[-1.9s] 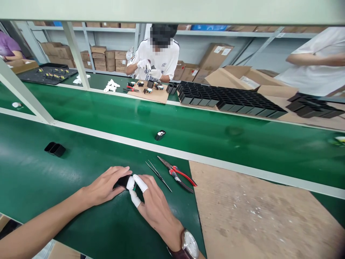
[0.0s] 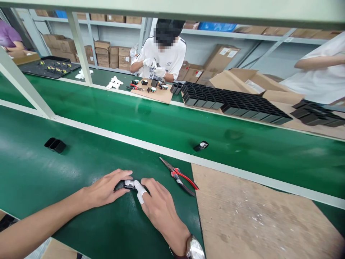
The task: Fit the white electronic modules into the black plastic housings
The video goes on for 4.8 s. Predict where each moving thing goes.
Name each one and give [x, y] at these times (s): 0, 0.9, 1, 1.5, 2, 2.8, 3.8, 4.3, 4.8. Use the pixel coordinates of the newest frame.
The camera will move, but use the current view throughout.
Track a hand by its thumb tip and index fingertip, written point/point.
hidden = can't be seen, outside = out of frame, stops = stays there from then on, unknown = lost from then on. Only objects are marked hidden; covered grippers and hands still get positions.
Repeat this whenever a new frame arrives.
black plastic housing: [125, 185] [130, 186] [130, 186] [130, 185] [135, 185] [145, 190] [134, 126] stops
white electronic module: [129, 183] [132, 184] [132, 184] [132, 183] [138, 184] hidden [134, 123] stops
metal tweezers: [135, 183] [139, 184] [140, 184] [141, 183] [148, 175] [178, 185] stops
white electronic module: [21, 98] [21, 98] [21, 98] [21, 98] [21, 98] [21, 98] [21, 98] [114, 141] [135, 199]
left hand: [126, 189]/[133, 172] [126, 188]/[131, 170] [126, 188]/[131, 170] [127, 188]/[131, 171] [127, 188]/[132, 180] [130, 174]/[128, 180] [107, 120]/[105, 114] [116, 143]/[117, 135] [68, 147]/[64, 141]
right hand: [148, 191]/[141, 198] [152, 190]/[145, 196] [151, 191]/[145, 197] [152, 187]/[143, 188] [152, 178]/[147, 171] [134, 188]/[138, 170] [162, 178]/[153, 170] [150, 180]/[143, 172] [131, 188]/[130, 185]

